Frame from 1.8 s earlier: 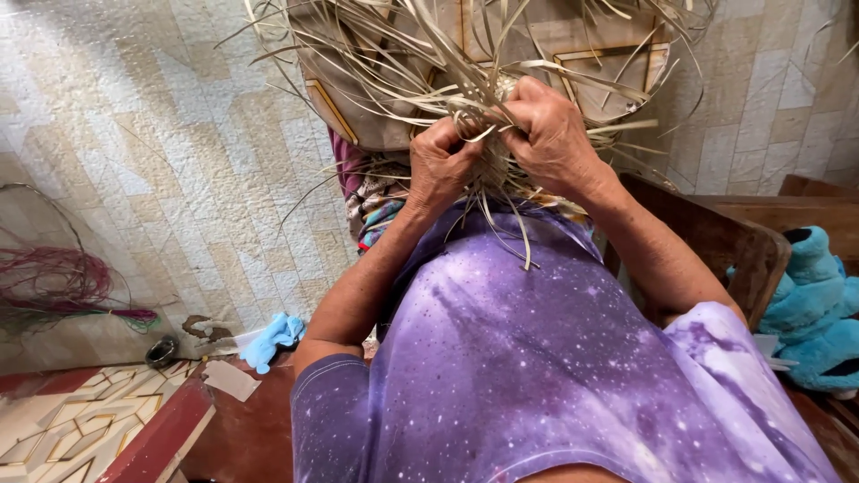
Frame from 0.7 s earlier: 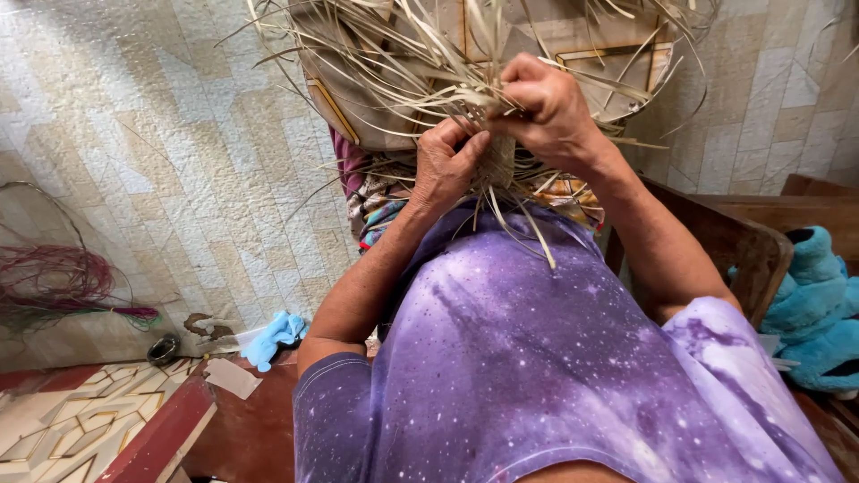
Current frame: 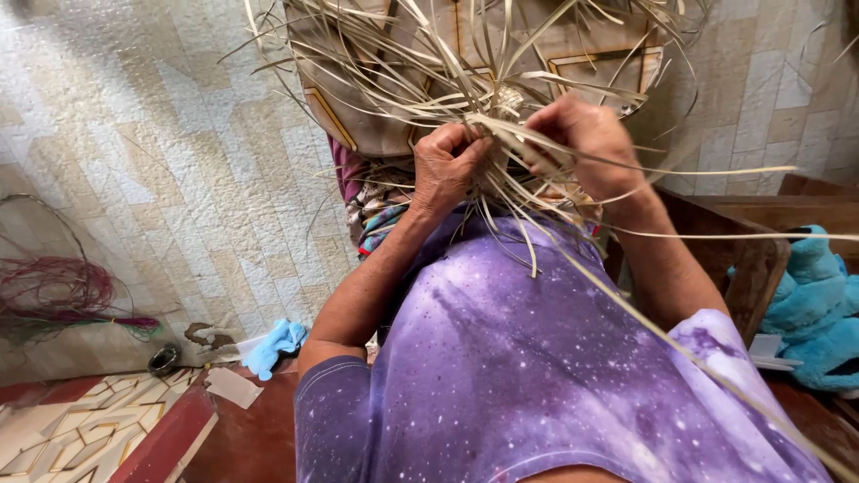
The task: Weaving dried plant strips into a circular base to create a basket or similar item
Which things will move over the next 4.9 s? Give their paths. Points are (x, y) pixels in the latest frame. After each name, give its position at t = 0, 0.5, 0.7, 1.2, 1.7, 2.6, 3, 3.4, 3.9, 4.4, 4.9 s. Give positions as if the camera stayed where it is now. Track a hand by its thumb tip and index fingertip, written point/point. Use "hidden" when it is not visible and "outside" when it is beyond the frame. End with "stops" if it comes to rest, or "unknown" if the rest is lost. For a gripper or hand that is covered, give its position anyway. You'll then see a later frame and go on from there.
partly woven dried-leaf basket: (495, 123) (489, 132) (486, 129) (475, 118) (484, 118) (478, 116) (475, 115) (478, 120) (480, 124) (475, 129) (469, 135)
left hand: (489, 138)/(483, 140) (466, 118)/(462, 132) (392, 36)/(387, 60) (396, 132)/(394, 141) (477, 130)/(472, 136) (473, 132)/(462, 131) (474, 140)/(464, 134) (475, 124)/(470, 130) (459, 131)/(456, 137) (453, 164)/(449, 160) (453, 164)/(451, 155)
right hand: (557, 104)/(526, 131) (489, 186)/(506, 203) (484, 179)/(501, 200) (464, 169)/(481, 192) (486, 160)/(498, 178) (483, 131)/(475, 129) (475, 133)/(483, 134) (476, 141)/(470, 146) (468, 175)/(487, 150) (471, 175)/(480, 157) (458, 150)/(448, 150)

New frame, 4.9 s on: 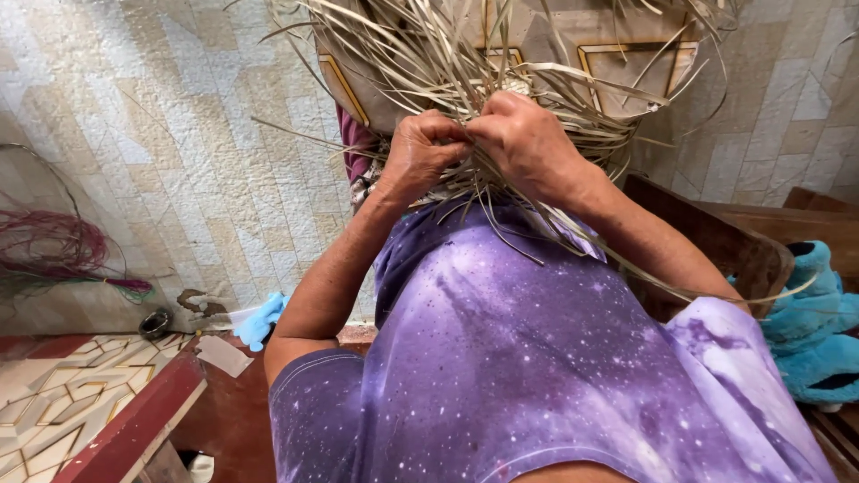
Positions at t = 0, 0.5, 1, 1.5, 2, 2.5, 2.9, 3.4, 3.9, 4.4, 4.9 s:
partly woven dried-leaf basket: (494, 121) (492, 124) (504, 122) (506, 123) stops
left hand: (473, 150)/(472, 140) (466, 149)/(473, 141) (486, 151)/(484, 148) (490, 153)/(488, 150) (490, 148)/(486, 148) (496, 146)/(495, 154) (495, 138)/(486, 152) (497, 142)/(487, 152) (499, 138)/(486, 152) (498, 135)/(504, 131) (497, 136)/(494, 142)
right hand: (481, 136)/(470, 135) (461, 119)/(463, 122) (497, 181)/(494, 182) (499, 165)/(511, 160) (508, 153)/(492, 139) (501, 137)/(499, 127) (510, 179)/(516, 175) (510, 165)/(518, 163) (518, 146)/(499, 133) (504, 133)/(510, 131) (504, 146)/(521, 132)

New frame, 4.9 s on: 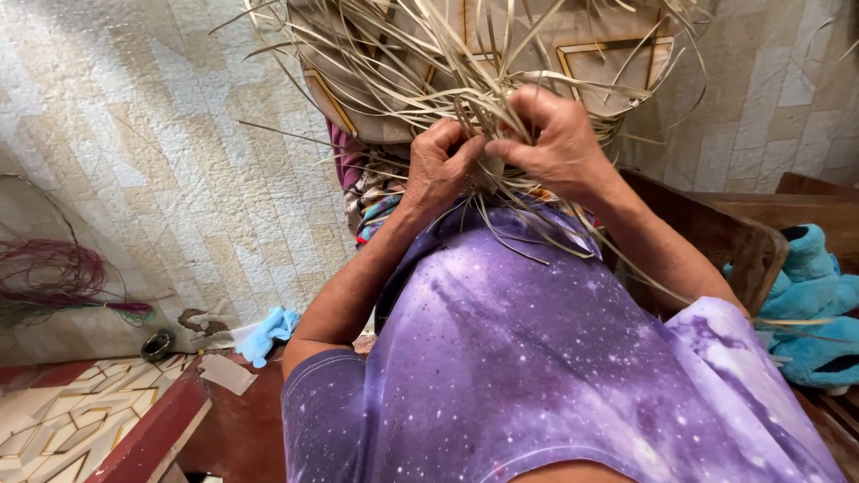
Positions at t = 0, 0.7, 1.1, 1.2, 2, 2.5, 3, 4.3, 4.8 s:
left hand: (481, 139)/(478, 144) (486, 138)/(484, 142) (483, 139)/(481, 139) (485, 136)/(483, 138) (481, 134)/(481, 129) (483, 128)/(484, 130) (483, 136)/(480, 139) (446, 137)/(453, 138) (484, 131)/(478, 140)
right hand: (486, 148)/(503, 133) (501, 160)/(503, 153) (503, 140)/(481, 134) (501, 146)/(479, 134) (474, 131)/(490, 124) (475, 104)/(483, 109) (569, 183)/(510, 192) (477, 182)/(490, 194) (564, 196)/(565, 188)

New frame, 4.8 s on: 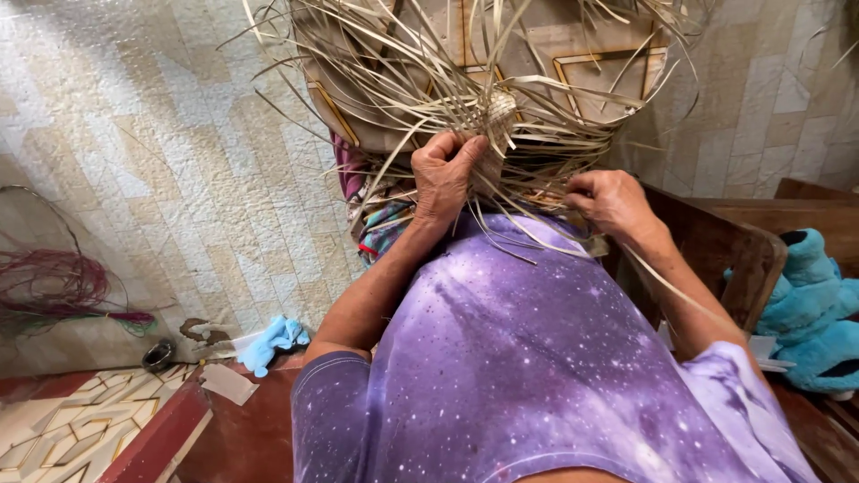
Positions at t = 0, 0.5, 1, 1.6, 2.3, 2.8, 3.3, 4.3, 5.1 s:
left hand: (483, 139)/(478, 148) (475, 128)/(467, 127) (476, 129)/(469, 125) (463, 112)/(451, 148) (470, 138)/(461, 142) (464, 163)/(461, 169) (466, 165)/(464, 157) (466, 152)/(465, 157) (475, 157)/(477, 154)
right hand: (563, 201)/(564, 194) (479, 133)/(468, 115) (478, 133)/(488, 126) (450, 228)/(430, 201) (503, 103)/(509, 90) (487, 112)/(508, 89) (470, 156)/(464, 152) (492, 196)/(483, 191) (494, 173)/(493, 167)

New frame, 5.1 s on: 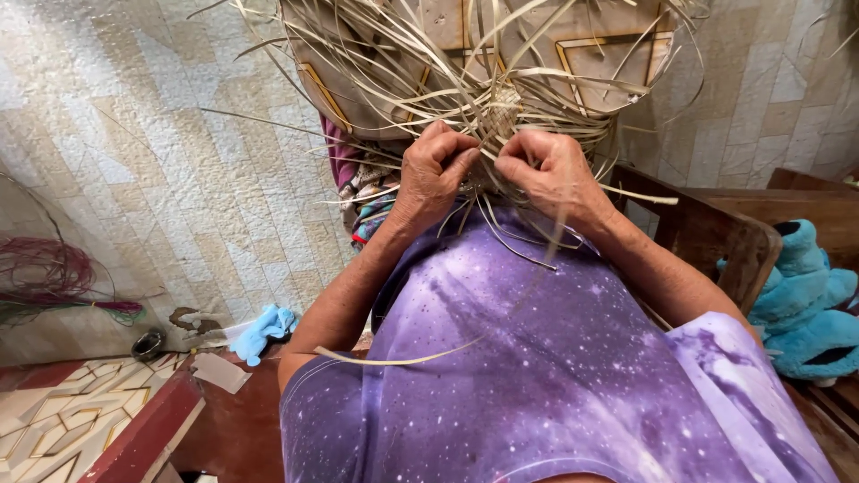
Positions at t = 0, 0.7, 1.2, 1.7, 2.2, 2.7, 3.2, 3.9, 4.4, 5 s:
right hand: (496, 166)/(495, 160) (491, 155)/(479, 142) (482, 176)/(487, 170) (493, 161)/(494, 157) (502, 149)/(477, 142) (481, 130)/(474, 110) (502, 143)/(499, 137) (512, 166)/(514, 163) (507, 137)/(493, 116) (506, 142)/(509, 150)

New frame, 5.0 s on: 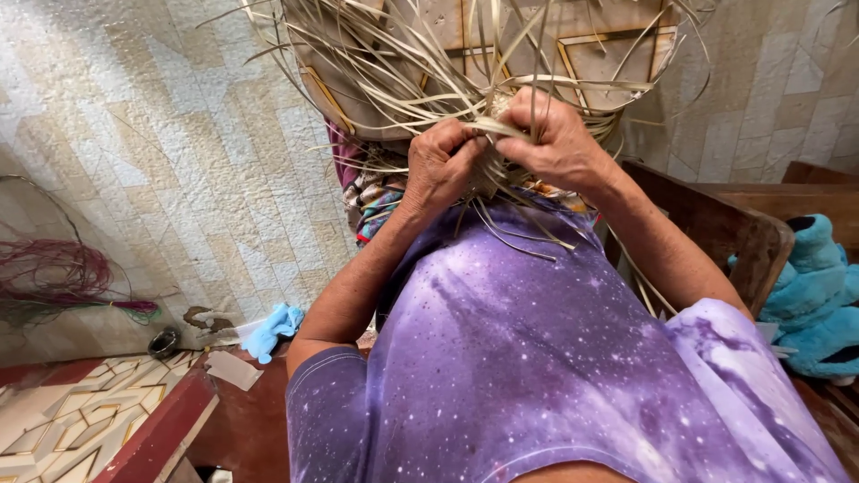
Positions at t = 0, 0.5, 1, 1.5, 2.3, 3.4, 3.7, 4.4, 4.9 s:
left hand: (485, 139)/(482, 143) (482, 123)/(475, 138) (481, 129)/(479, 138) (389, 1)/(389, 10) (480, 141)/(459, 139) (478, 127)/(466, 131) (471, 115)/(468, 120) (463, 178)/(454, 195) (457, 135)/(451, 136)
right hand: (503, 140)/(506, 147) (563, 136)/(609, 32) (497, 181)/(510, 161) (509, 183)/(511, 190) (499, 174)/(509, 180) (475, 127)/(466, 120) (474, 132)/(483, 131) (520, 107)/(519, 104) (485, 143)/(492, 153)

